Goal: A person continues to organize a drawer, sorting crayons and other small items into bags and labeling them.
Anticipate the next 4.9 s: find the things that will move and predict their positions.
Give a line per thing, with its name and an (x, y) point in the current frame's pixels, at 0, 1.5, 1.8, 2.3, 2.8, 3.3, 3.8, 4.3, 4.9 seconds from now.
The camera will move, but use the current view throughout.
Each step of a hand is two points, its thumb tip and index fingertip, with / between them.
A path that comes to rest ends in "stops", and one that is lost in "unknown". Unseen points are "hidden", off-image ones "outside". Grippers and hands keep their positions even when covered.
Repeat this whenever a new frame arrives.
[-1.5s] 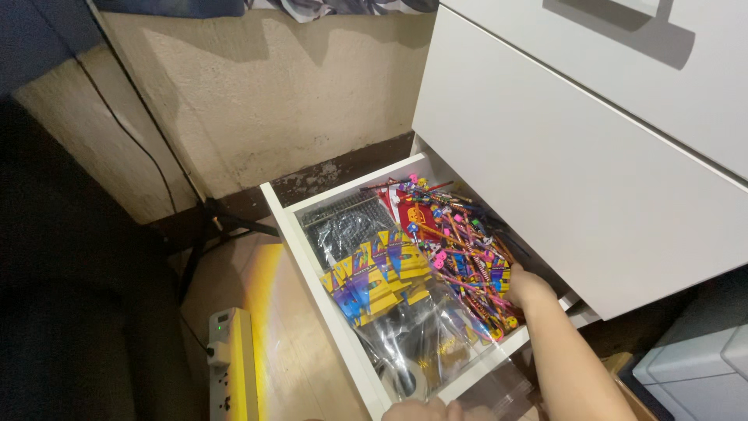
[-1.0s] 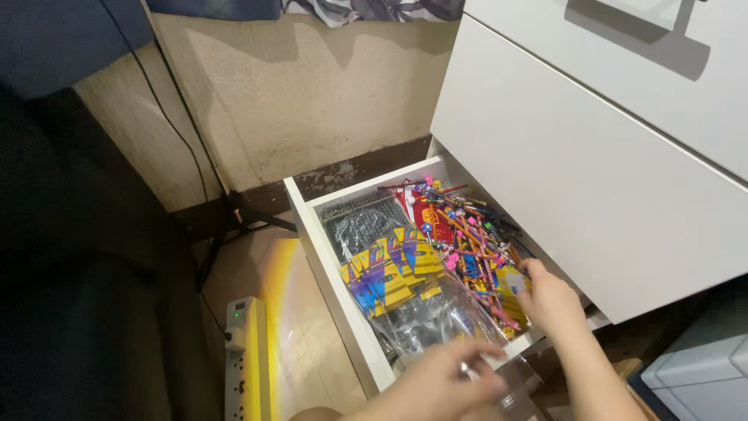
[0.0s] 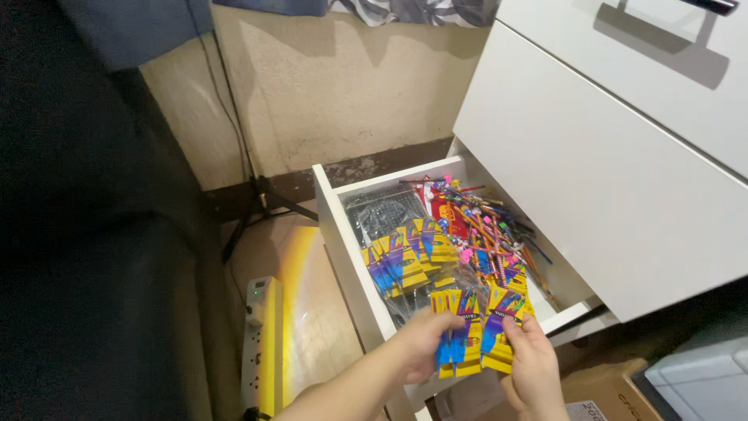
clear plastic bag of crayon boxes: (428, 281) (428, 281) (428, 281) (428, 281) (434, 289) (431, 285) (431, 289) (435, 293) (436, 302)
stack of yellow crayon boxes: (477, 331) (414, 281) (416, 291) (505, 370) outside (516, 386) (506, 353) (549, 384) (432, 335)
left hand: (468, 328)/(475, 318) (425, 279)/(411, 263) (401, 268)/(419, 269) (508, 354)/(482, 342) (489, 397)/(481, 375) (465, 360)/(466, 353) (492, 355)/(485, 349) (482, 361)/(483, 343) (484, 397)/(496, 360)
right hand: (507, 323)/(499, 311) (505, 285)/(526, 282) (532, 279)/(544, 266) (509, 406)/(516, 367) outside/(559, 413) (509, 417)/(530, 385) (507, 379)/(510, 344) outside/(551, 381) (439, 338)/(446, 327)

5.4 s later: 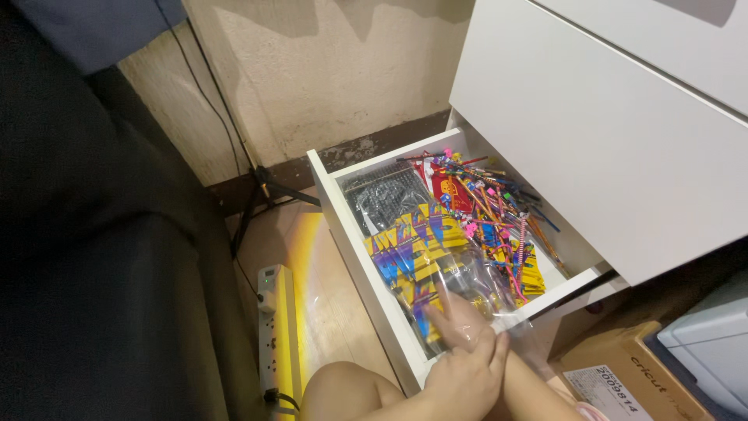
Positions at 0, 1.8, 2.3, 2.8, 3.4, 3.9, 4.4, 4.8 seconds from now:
stack of yellow crayon boxes: hidden (525, 259) (516, 246) (516, 223) (503, 312) (494, 321) (486, 314) (482, 323)
right hand: (419, 310)/(433, 298) (493, 207)/(487, 203) (492, 266)/(524, 257) (509, 257)/(530, 218) (514, 322)/(514, 273) (537, 305)/(525, 291) (525, 311)/(515, 288) (524, 315)/(500, 298)

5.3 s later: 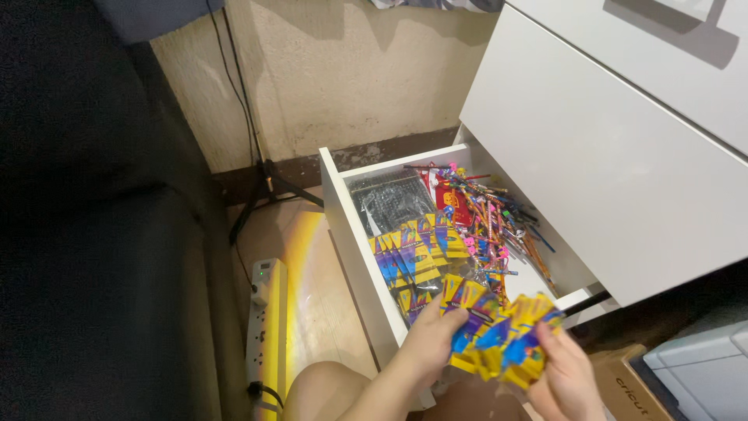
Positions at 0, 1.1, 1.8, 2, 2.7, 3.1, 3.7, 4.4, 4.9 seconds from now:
clear plastic bag of crayon boxes: (430, 275) (430, 275) (435, 279) (442, 285) (448, 299) (454, 302) (439, 303) stops
stack of yellow crayon boxes: (497, 333) (582, 391) (511, 377) (515, 389) (482, 322) (484, 325) (474, 314) (487, 316) (487, 316)
left hand: (469, 316)/(473, 303) (508, 387)/(495, 379) (490, 350)/(495, 318) (520, 344)/(521, 310) (561, 380)/(555, 370) (541, 372)/(554, 346) (523, 385)/(532, 373) (512, 386)/(513, 366) (515, 396)/(526, 367)
right hand: (536, 329)/(517, 312) (602, 410)/(597, 370) (508, 378)/(508, 341) (505, 371)/(510, 325) (500, 324)/(489, 315) (497, 338)/(499, 313) (485, 333)/(484, 304) (495, 370)/(510, 350) (476, 394)/(482, 386)

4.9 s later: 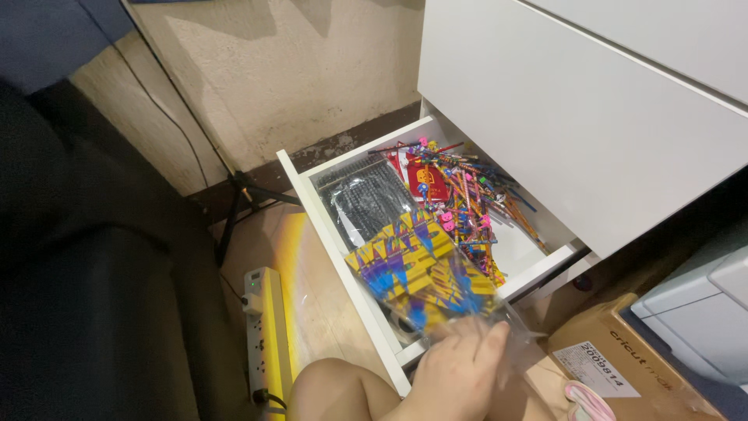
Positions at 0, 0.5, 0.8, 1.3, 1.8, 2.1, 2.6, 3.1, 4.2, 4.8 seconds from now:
clear plastic bag of crayon boxes: (425, 278) (425, 287) (423, 288) (427, 291) (426, 289) (423, 283) (424, 280) (422, 280) (363, 212) (367, 215)
left hand: (489, 366)/(498, 334) (489, 360)/(487, 335) (496, 362)/(496, 368) (512, 378)/(514, 366) (495, 367)/(491, 347) (429, 347)/(426, 338) (458, 388)/(453, 336) (455, 353)/(469, 322) (389, 253)/(385, 260) (412, 263)/(407, 266)
right hand: (468, 364)/(474, 356) (478, 331)/(482, 319) (466, 326)/(484, 309) (450, 330)/(444, 309) (493, 340)/(488, 311) (475, 337)/(472, 326) (476, 332)/(473, 314) (500, 353)/(498, 331) (389, 200)/(384, 204) (444, 304)/(445, 308)

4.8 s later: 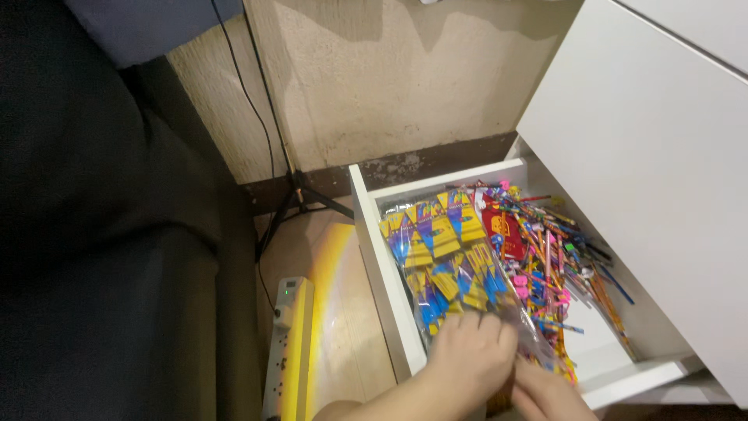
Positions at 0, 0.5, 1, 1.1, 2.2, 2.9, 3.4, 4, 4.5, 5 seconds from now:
left hand: (503, 347)/(497, 350) (463, 337)/(469, 324) (467, 328)/(471, 311) (469, 330)/(462, 327) (467, 387)/(474, 285) (490, 340)/(487, 328) (499, 359)/(498, 347) (519, 365)/(516, 364) (480, 366)/(476, 358) (461, 355)/(459, 351)
right hand: (515, 392)/(515, 398) (494, 365)/(496, 357) (490, 344)/(491, 342) (491, 359)/(494, 355) (481, 343)/(475, 327) (465, 352)/(459, 320) (458, 317)/(463, 304) (483, 329)/(475, 299) outside/(461, 384) (523, 318)/(529, 266)

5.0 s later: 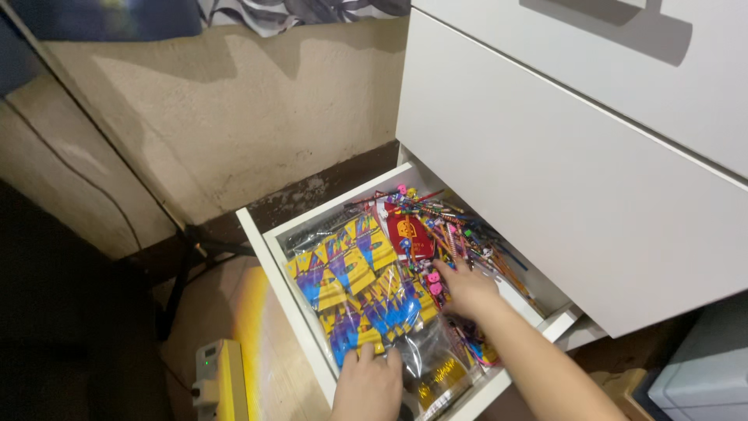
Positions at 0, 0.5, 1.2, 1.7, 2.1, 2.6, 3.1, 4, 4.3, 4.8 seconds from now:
clear plastic bag of crayon boxes: (368, 298) (366, 293) (366, 295) (366, 297) (367, 294) (389, 314) stops
small bunch of yellow crayon boxes: hidden (447, 277) (447, 277) (440, 270) (453, 265) (459, 258) (426, 279) (407, 271) (397, 275) (393, 278)
yellow crayon box with white label: hidden hidden hidden hidden hidden hidden hidden (442, 291) (443, 290) (455, 269)
pile of colorful pencils: (458, 246) (464, 237) (467, 244) (474, 244) stops
left hand: (393, 379)/(391, 375) (432, 386)/(387, 376) (423, 384)/(387, 377) (389, 383)/(388, 375) (385, 394)/(390, 366) (453, 317)/(431, 285) (405, 285)/(390, 272) (366, 273)/(378, 262) (360, 275)/(371, 265) (379, 278)/(378, 271)
right hand: (442, 320)/(437, 267) (488, 268)/(502, 268) (449, 318)/(437, 280) (448, 313)/(441, 283) (452, 297)/(454, 282) (452, 269)/(454, 263) (471, 280)/(466, 268) (466, 299)/(450, 292) (447, 289)/(444, 286) (461, 269)/(457, 255)

